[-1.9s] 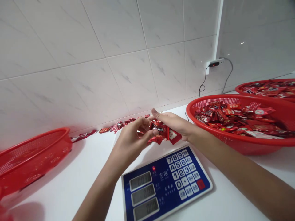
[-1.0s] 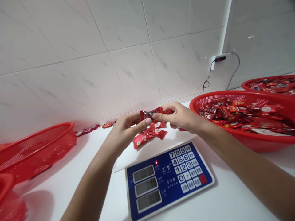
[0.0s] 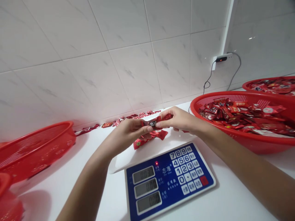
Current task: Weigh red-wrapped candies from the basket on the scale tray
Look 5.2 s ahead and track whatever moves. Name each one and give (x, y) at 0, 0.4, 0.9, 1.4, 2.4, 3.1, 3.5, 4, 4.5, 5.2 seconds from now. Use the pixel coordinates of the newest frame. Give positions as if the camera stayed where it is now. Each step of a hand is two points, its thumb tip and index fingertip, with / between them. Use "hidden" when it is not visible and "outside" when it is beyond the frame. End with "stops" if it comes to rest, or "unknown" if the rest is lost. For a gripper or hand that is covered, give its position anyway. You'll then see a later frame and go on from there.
orange-red candy with yellow lettering: (163, 122) (162, 122) (161, 121) (154, 125) (154, 117) (156, 118) (153, 120) (154, 121) (154, 129) (152, 122)
red candy with large white panel: (183, 130) (181, 130) (179, 129) (177, 132) (183, 129) (183, 129) (181, 127) hidden hidden hidden
small shiny red candy: (168, 117) (168, 116) (166, 113) (161, 113) (168, 113) hidden hidden hidden (166, 116) (167, 118)
left hand: (153, 126)/(150, 135) (153, 125)/(151, 131) (146, 120)/(143, 122) (157, 127)/(153, 126) (150, 120)/(147, 129) (154, 121)/(148, 132) (151, 121)/(147, 131) (153, 117)/(149, 133) (158, 133)/(151, 134) (158, 124)/(154, 134)
right hand: (154, 126)/(157, 128) (156, 123)/(155, 124) (161, 124)/(155, 111) (152, 125)/(146, 120) (153, 120)/(154, 123) (153, 125)/(157, 126) (154, 119)/(159, 125) (153, 124)/(160, 127) (153, 125)/(154, 125) (153, 128)/(158, 129)

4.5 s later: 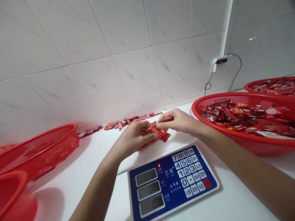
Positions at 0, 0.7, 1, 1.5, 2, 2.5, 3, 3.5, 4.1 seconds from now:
orange-red candy with yellow lettering: (156, 131) (154, 124) (155, 123) (155, 121) (152, 132) stops
red candy with large white panel: hidden hidden hidden hidden (177, 135) (176, 130) (166, 122) (161, 123) (163, 126)
small shiny red candy: (168, 118) (168, 120) (169, 116) (167, 117) (162, 114) (157, 110) (175, 99) (168, 114) (172, 116)
left hand: (160, 135)/(153, 136) (160, 126)/(156, 136) (154, 117)/(155, 135) (156, 121)/(151, 133) (164, 126)/(162, 127) (160, 119)/(152, 115) (169, 126)/(162, 136) (161, 124)/(156, 135) (156, 123)/(154, 125)
right hand: (156, 127)/(156, 127) (155, 130)/(160, 131) (154, 124)/(162, 127) (151, 120)/(159, 126) (155, 107)/(161, 135) (157, 106)/(159, 115) (171, 94)/(166, 95) (154, 120)/(161, 127) (156, 124)/(166, 129)

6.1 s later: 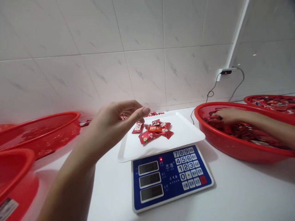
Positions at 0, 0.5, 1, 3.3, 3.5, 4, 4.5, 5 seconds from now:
orange-red candy with yellow lettering: (155, 129) (155, 129) (163, 131) hidden hidden hidden hidden hidden
small pile of red and pink candies: (154, 134) (154, 134) (159, 128) hidden hidden hidden hidden hidden
left hand: (151, 112)/(147, 120) (151, 115)/(145, 115) (176, 141)/(166, 120) (140, 126)/(136, 121) (162, 121)/(159, 126) (162, 129)/(159, 133) (161, 127)/(158, 131) (163, 123)/(159, 130)

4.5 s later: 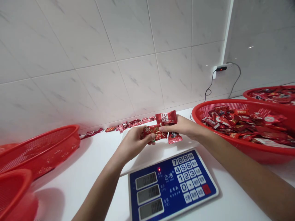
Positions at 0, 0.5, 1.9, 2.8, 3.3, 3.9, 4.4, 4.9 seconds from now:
red candy with gold pattern: (153, 133) (154, 133) (156, 131) (149, 144) stops
dark red candy with white square label: (166, 118) (167, 118) hidden (154, 132) (163, 131) (168, 128) (159, 128) (156, 123)
left hand: (156, 134)/(154, 138) (158, 131)/(155, 138) (168, 133)/(164, 127) (157, 134)/(152, 135) (146, 125)/(149, 120) (141, 136)/(154, 130) (156, 131)/(154, 137) (148, 126)/(152, 125)
right hand: (157, 130)/(156, 127) (157, 130)/(155, 126) (162, 132)/(159, 134) (161, 133)/(163, 134) (158, 125)/(160, 132) (164, 130)/(166, 133) (154, 131)/(152, 126) (157, 115)/(158, 136)

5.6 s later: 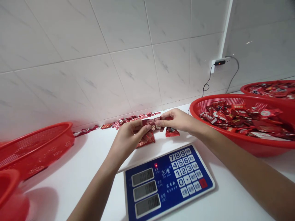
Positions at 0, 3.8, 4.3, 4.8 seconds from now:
dark red candy with white square label: (153, 125) (155, 135) stops
red candy with black-and-white picture: (172, 131) (143, 126) (137, 135) (137, 135)
left hand: (152, 124)/(145, 135) (136, 126)/(137, 128) (142, 123)/(142, 126) (140, 121)/(138, 125)

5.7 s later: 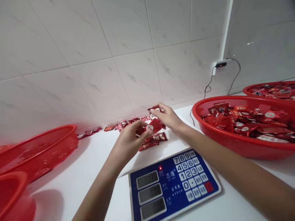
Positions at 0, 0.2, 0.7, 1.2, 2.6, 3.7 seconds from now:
red candy with round white logo: (153, 126) (143, 128) (155, 125) stops
red candy with cream label: (153, 110) (172, 114) (171, 133) (171, 133) (173, 128) (172, 128)
left hand: (153, 129)/(150, 132) (148, 128)/(145, 131) (155, 127)/(152, 123) (157, 127)/(149, 138) stops
right hand: (151, 110)/(151, 111) (160, 105)/(162, 110) (156, 128)/(156, 128) (160, 130)/(159, 130) (156, 130)/(160, 132) (156, 126)/(161, 128)

